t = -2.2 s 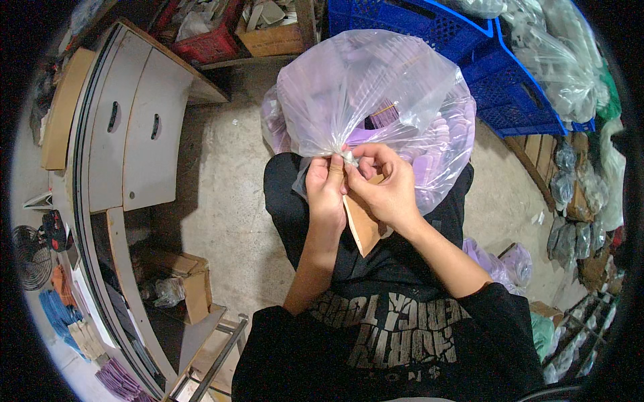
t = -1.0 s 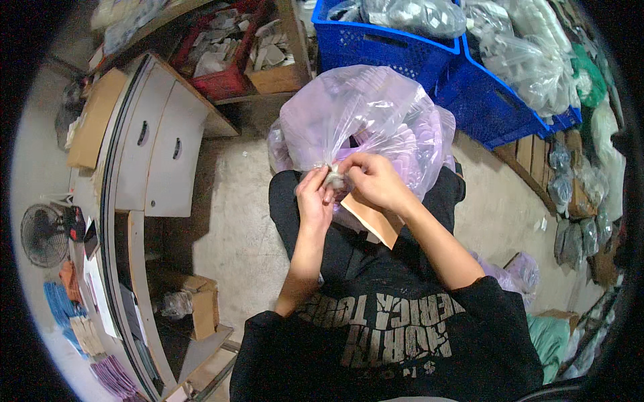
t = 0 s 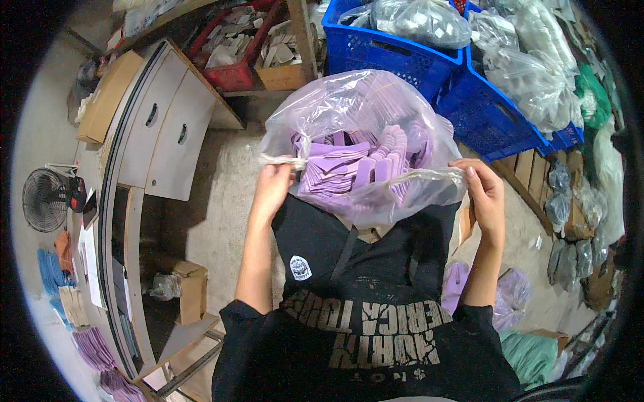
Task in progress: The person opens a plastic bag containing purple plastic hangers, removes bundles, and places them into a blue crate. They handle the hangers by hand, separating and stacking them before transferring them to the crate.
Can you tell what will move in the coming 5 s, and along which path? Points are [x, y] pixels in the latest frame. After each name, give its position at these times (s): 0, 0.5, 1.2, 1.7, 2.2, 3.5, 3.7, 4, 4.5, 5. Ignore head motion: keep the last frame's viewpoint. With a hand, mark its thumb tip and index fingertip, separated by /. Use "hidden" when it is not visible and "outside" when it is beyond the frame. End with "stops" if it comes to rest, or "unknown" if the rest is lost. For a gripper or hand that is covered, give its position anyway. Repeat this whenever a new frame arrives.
tied bundle of flat purple pieces: [332, 167] [329, 170] [332, 168] [333, 167] [313, 197] [279, 222] [276, 223] [284, 214] [278, 199] [273, 201]
bundle of flat purple pieces with white string: [382, 161] [382, 161] [382, 161] [382, 161] [382, 161] [382, 161] [382, 161] [374, 170] [372, 176] [382, 165]
left hand: [289, 164]/[295, 162] [333, 184]/[302, 157] [333, 185]/[313, 167] [332, 170]/[307, 165] [315, 207]/[292, 172] [254, 217]/[264, 209] [247, 220]/[257, 207] [265, 208]/[271, 202] [249, 195]/[264, 185] [248, 195]/[259, 190]
right hand: [467, 168]/[455, 167] [450, 182]/[434, 182] [444, 207]/[460, 214] [437, 256]/[450, 264] [412, 227]/[409, 233] [407, 181]/[412, 182] [414, 176]/[417, 168] [385, 207]/[399, 156] [368, 204]/[391, 164] [387, 179]/[402, 153]

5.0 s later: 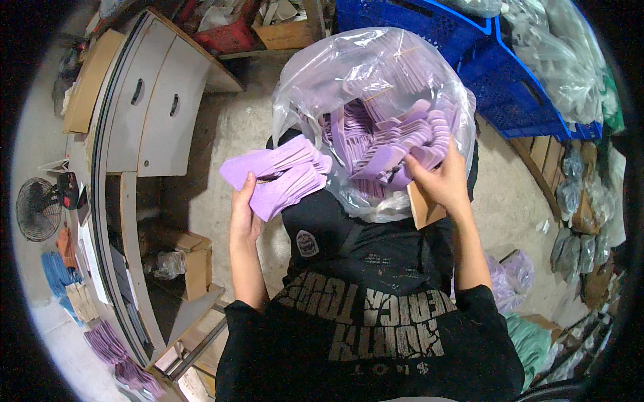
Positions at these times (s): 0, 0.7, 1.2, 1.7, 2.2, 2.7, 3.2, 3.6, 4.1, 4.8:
tied bundle of flat purple pieces: [276, 176] [281, 165] [284, 167] [283, 159] stops
bundle of flat purple pieces with white string: [406, 146] [315, 242] [337, 220] [321, 214] [322, 205] [324, 212] [331, 224] [330, 221] [327, 221] [324, 222]
left hand: [248, 172]/[260, 164] [257, 160]/[261, 152] [258, 161]/[259, 151] [256, 155]/[262, 148] [258, 161]/[253, 151] [270, 167]/[243, 153] [285, 174]/[245, 163] [285, 174]/[243, 164] [281, 173]/[244, 161] [272, 179]/[240, 160]
right hand: [408, 158]/[426, 128] [289, 243]/[278, 221] [363, 208]/[357, 200] [346, 223]/[336, 196] [297, 237]/[284, 224] [301, 237]/[285, 224] [340, 186]/[335, 185] [358, 202]/[356, 204] [351, 203]/[349, 194] [346, 204]/[342, 193]

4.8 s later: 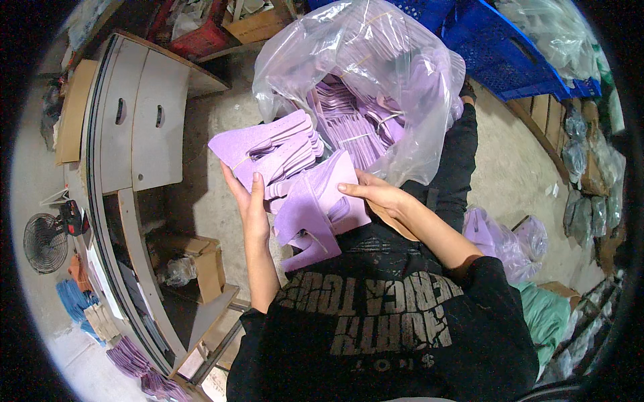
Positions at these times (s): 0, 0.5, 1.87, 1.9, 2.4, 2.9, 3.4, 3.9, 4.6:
bundle of flat purple pieces with white string: [318, 208] [318, 207] [317, 203] [317, 203] [315, 206] [318, 206] [329, 201] stops
left hand: [257, 172]/[225, 159] [240, 160]/[234, 151] [298, 221]/[282, 192] [299, 221]/[283, 192] [299, 237]/[288, 211] [303, 216]/[298, 197] [326, 189]/[314, 170] [345, 209]/[356, 182] [341, 208]/[344, 198]
right hand: [337, 187]/[335, 176] [339, 185]/[335, 177] [336, 186]/[335, 175] [337, 186]/[334, 175] [334, 186]/[336, 175] [329, 188]/[335, 175] [335, 195]/[338, 172] [357, 174]/[349, 174] [365, 188]/[344, 175]

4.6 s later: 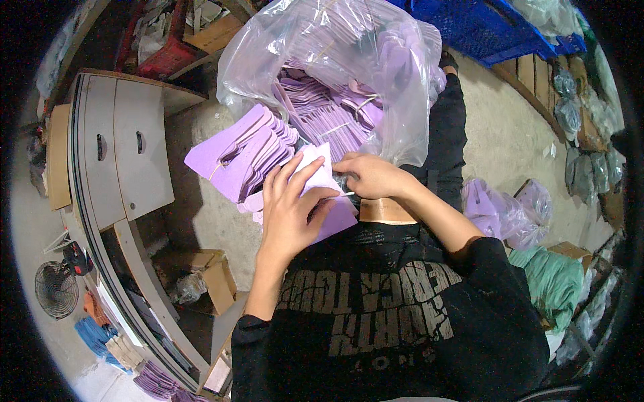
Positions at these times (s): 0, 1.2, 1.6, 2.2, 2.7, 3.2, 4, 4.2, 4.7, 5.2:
bundle of flat purple pieces with white string: [318, 197] [319, 198] [317, 198] [307, 204] [303, 211] [302, 221] [303, 219] [305, 220] [308, 225] [307, 219]
left hand: [329, 206]/[330, 196] [320, 186]/[316, 185] [315, 188]/[309, 187] [296, 209]/[288, 211] [288, 217]/[281, 221] [287, 217]/[281, 220] [281, 215]/[275, 215] [283, 215]/[279, 217] [303, 220]/[300, 219] [292, 211]/[293, 214]
right hand: [353, 180]/[329, 169] [348, 142]/[344, 154] [329, 159]/[326, 169] [331, 169]/[335, 175] [316, 172]/[320, 175] [304, 181]/[309, 184] [349, 145]/[350, 159] [343, 183]/[345, 195] [324, 211]/[319, 207] [332, 207]/[328, 202]

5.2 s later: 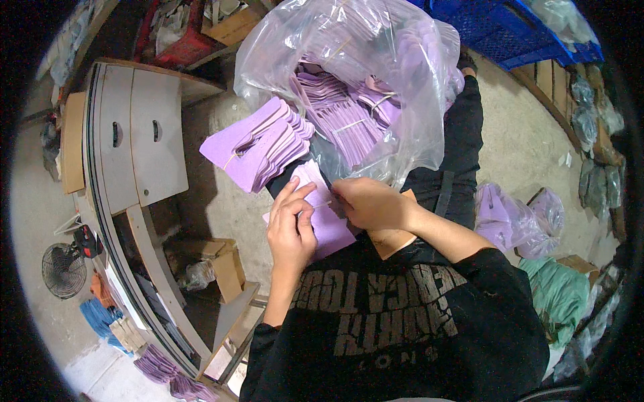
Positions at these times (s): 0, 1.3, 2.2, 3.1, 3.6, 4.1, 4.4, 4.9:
left hand: [304, 204]/[304, 208] [295, 208]/[292, 211] [289, 211]/[303, 209] [310, 216]/[303, 217] [309, 217]/[302, 215] [311, 217]/[307, 210] [313, 221]/[312, 215] [321, 226]/[313, 217]
right hand: [344, 203]/[340, 197] [331, 192]/[319, 177] [313, 215]/[308, 211] [316, 213]/[316, 206] [325, 217]/[323, 212] [322, 212]/[320, 207] [322, 209]/[321, 203] [323, 206]/[320, 203]

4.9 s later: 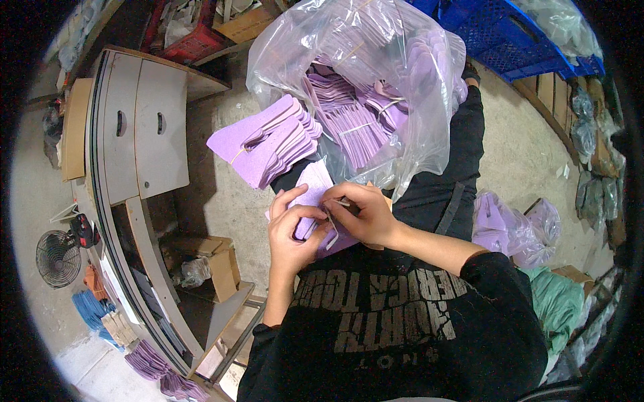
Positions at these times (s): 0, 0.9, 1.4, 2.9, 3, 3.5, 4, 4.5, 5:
left hand: [325, 225]/[318, 216] [308, 212]/[307, 212] [315, 217]/[306, 205] [315, 216]/[311, 217] [316, 217]/[313, 217] [313, 215]/[313, 209] [314, 214]/[305, 209] [306, 214]/[300, 208] [287, 220]/[283, 214]
right hand: [329, 206]/[326, 202] [334, 198]/[331, 198] [331, 200]/[328, 200] [327, 217]/[325, 212] [329, 217]/[327, 212] [331, 217]/[327, 213] [330, 224]/[327, 217] [335, 212]/[331, 209] [339, 202]/[341, 204]

